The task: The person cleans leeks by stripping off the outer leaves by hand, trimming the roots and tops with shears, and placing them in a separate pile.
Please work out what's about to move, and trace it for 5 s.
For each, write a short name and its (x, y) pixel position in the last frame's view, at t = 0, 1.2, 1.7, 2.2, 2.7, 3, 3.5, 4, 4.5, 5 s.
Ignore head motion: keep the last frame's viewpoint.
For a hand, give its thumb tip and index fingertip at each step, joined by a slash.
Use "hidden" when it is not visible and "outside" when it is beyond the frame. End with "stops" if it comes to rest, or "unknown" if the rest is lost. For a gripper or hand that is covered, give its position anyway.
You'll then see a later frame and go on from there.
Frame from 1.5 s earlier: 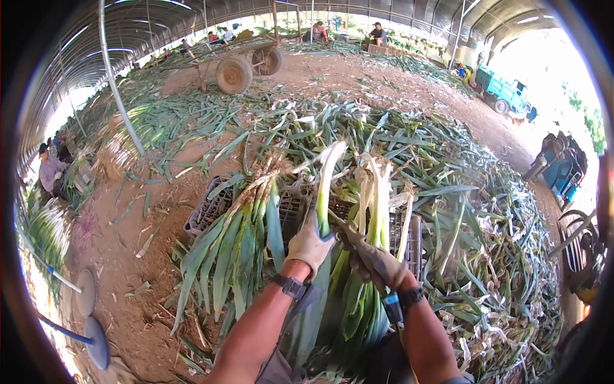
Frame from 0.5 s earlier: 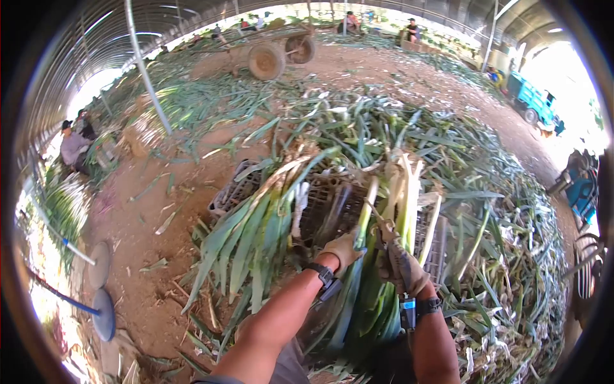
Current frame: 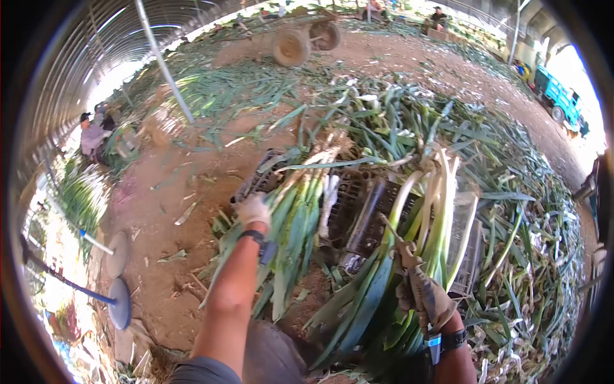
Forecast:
metal trimming tool with hose: (409, 261) (381, 274) (396, 255) (403, 228) (403, 212) (406, 238) (440, 254) (397, 266) (400, 251) (395, 246)
thick leek: (273, 204) (362, 221) (368, 229) (368, 240) (363, 241) (365, 229) (404, 215) (380, 224) stops
left hand: (266, 205)/(263, 200) (351, 231)/(353, 213) (362, 254)/(358, 224) (353, 269)/(358, 238) (350, 277)/(352, 244) (365, 256)/(357, 225) (406, 239)/(394, 216) (306, 224)/(301, 219) (304, 214)/(291, 212) (310, 216)/(294, 211)
right hand: (419, 265)/(401, 284) (380, 285)/(387, 280) (396, 261)/(401, 262) (400, 228)/(405, 235) (399, 210)/(404, 221) (410, 241)/(403, 254) (448, 261)/(430, 268) (408, 264)/(389, 280) (408, 255)/(394, 276) (407, 251)/(393, 272)

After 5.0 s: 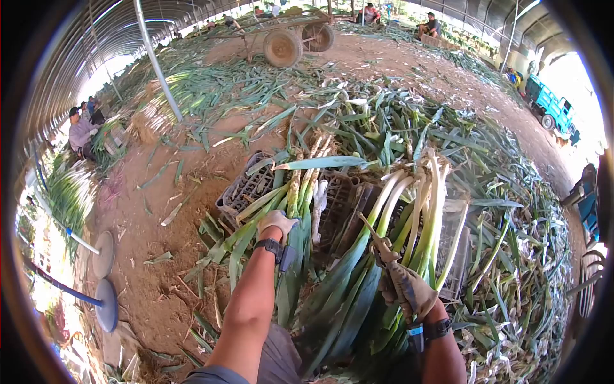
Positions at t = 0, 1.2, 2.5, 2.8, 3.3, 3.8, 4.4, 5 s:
metal trimming tool with hose: (386, 254) (380, 270) (394, 232) (425, 267) (434, 265) (440, 247) (424, 245) (413, 243)
leek with broad leaves: (293, 211) (356, 227) (352, 242) (397, 203) (398, 240) stops
slender leek: hidden hidden hidden hidden hidden (300, 204) (299, 201) (311, 217)
leek with brownish stalk: hidden hidden hidden hidden hidden hidden (308, 199) (322, 217)
left hand: (298, 221)/(282, 215) (361, 239)/(351, 212) (357, 255)/(349, 230) (399, 220)/(392, 188) (387, 247)/(382, 230) (299, 230)/(289, 220) (309, 217)/(296, 207) (320, 238)/(306, 226)
right hand: (398, 260)/(383, 279) (381, 280)/(380, 280) (393, 230)/(388, 248) (435, 276)/(413, 284) (443, 268)/(424, 276) (447, 242)/(430, 256) (430, 245)/(414, 268) (419, 249)/(404, 271)

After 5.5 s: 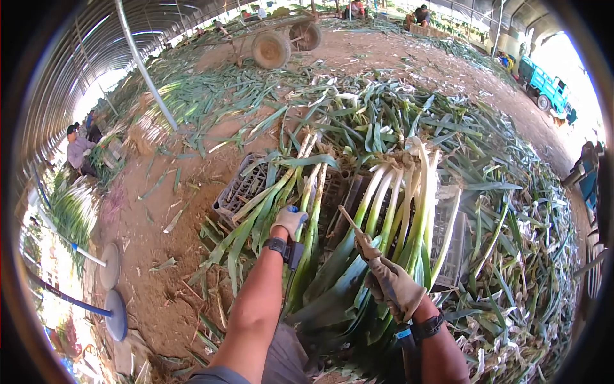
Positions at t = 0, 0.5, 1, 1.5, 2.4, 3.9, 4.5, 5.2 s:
metal trimming tool with hose: (367, 250) (389, 252) (387, 275) (383, 271) (379, 272) (376, 243) (384, 237) (416, 242)
slender leek: (302, 209) (340, 212) (356, 221) (360, 221) (354, 223) (366, 269) (360, 284) (405, 235)
left hand: (307, 214)/(302, 217) (339, 217)/(338, 210) (354, 230)/(348, 206) (357, 228)/(351, 211) (355, 229)/(346, 212) (349, 295)/(346, 268) (339, 312)/(340, 284) (395, 256)/(391, 233)
right hand: (376, 258)/(369, 277) (394, 258)/(380, 271) (397, 280)/(385, 290) (383, 275)/(381, 276) (383, 279)/(385, 283) (376, 246)/(380, 252) (383, 239)/(382, 247) (419, 237)/(406, 244)

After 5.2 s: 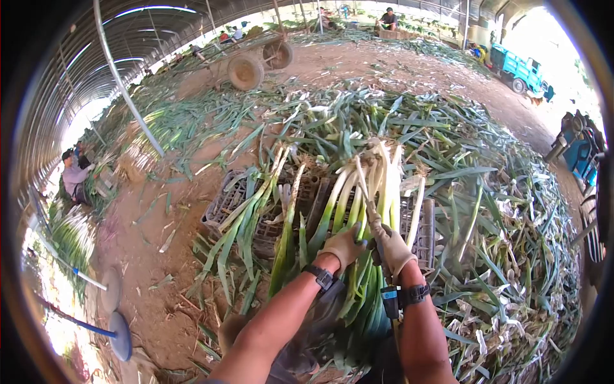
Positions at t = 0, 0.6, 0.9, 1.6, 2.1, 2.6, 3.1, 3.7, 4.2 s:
metal trimming tool with hose: (376, 227) (313, 257) (318, 246) (336, 226) (335, 203) (359, 220) (374, 218) (347, 230) (329, 238)
leek with brownish stalk: (288, 223) (288, 228) (291, 216) (308, 229) (306, 230) (311, 218) (336, 221) stops
small thin leek: hidden hidden hidden hidden hidden (252, 201) (252, 201) (258, 204) (283, 210)
left hand: (362, 244)/(357, 224) (293, 242)/(283, 235) (298, 232)/(287, 220) (310, 253)/(302, 241) (305, 264)/(298, 247) (315, 244)/(305, 225) (356, 243)/(350, 233) (263, 218)/(256, 211) (284, 228)/(280, 225)
right hand: (375, 220)/(369, 230) (316, 266)/(327, 269) (318, 255)/(325, 257) (330, 226)/(344, 235) (326, 201)/(343, 218) (356, 222)/(357, 236) (375, 220)/(372, 226) (347, 231)/(346, 246) (332, 241)/(333, 252)

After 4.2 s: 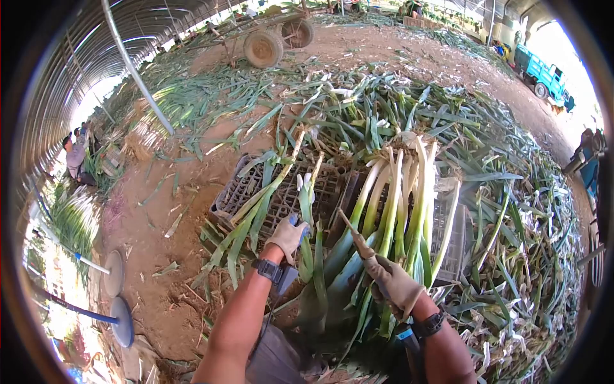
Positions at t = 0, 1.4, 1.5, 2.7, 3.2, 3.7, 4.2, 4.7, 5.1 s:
metal trimming tool with hose: (365, 250) (361, 266) (359, 257) (378, 273) (384, 254) (378, 251) (379, 254) (366, 268) (379, 246)
small thin leek: (307, 206) (324, 249) (321, 253) (526, 268) hidden hidden hidden hidden hidden
long leafy leek: (271, 190) (271, 190) (271, 190) (271, 190) (271, 190) (271, 190) (270, 202) (329, 216) (344, 222)
left hand: (306, 226)/(300, 222) (327, 253)/(329, 256) (324, 260)/(328, 261) (504, 251)/(504, 232) (293, 204)/(291, 190) (247, 210)/(239, 203) (260, 222)/(265, 216) (330, 239)/(319, 219) (335, 250)/(328, 232)
right hand: (370, 258)/(365, 263) (358, 270)/(363, 270) (358, 264)/(363, 266) (377, 272)/(372, 277) (394, 260)/(376, 272) (383, 262)/(377, 272) (381, 256)/(370, 260) (369, 275)/(370, 272) (379, 255)/(383, 258)

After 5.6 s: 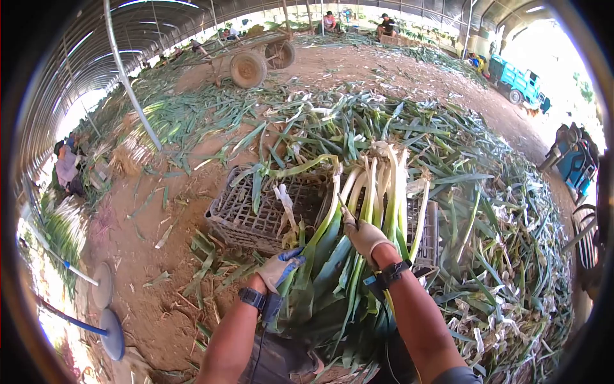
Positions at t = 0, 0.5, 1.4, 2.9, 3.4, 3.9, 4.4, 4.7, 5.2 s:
metal trimming tool with hose: (348, 217) (342, 204) (454, 250) (437, 273) (437, 273) hidden hidden hidden hidden
long leafy leek: (323, 226) (317, 230) (338, 215) hidden hidden hidden hidden hidden hidden
bunch of peeled leeks: hidden hidden hidden (353, 209) (357, 208) (292, 61) (274, 261) (331, 186) (163, 225)
clump of leek peelings: hidden hidden hidden hidden hidden hidden (387, 38) (416, 43) (514, 126)
left hand: (304, 259)/(306, 253) (297, 267)/(301, 255) (359, 242)/(349, 228) (361, 206)/(359, 200) (367, 211)/(358, 204) (288, 61)/(301, 76) (216, 326)/(277, 314) (326, 216)/(358, 259) (144, 302)/(199, 277)
right hand: (349, 219)/(355, 235) (342, 204)/(350, 220) (454, 261)/(448, 261) (399, 272)/(399, 260) (407, 303)/(406, 296) (407, 45)/(357, 76) (393, 51)/(361, 40) (420, 36)/(398, 39) (517, 144)/(513, 152)

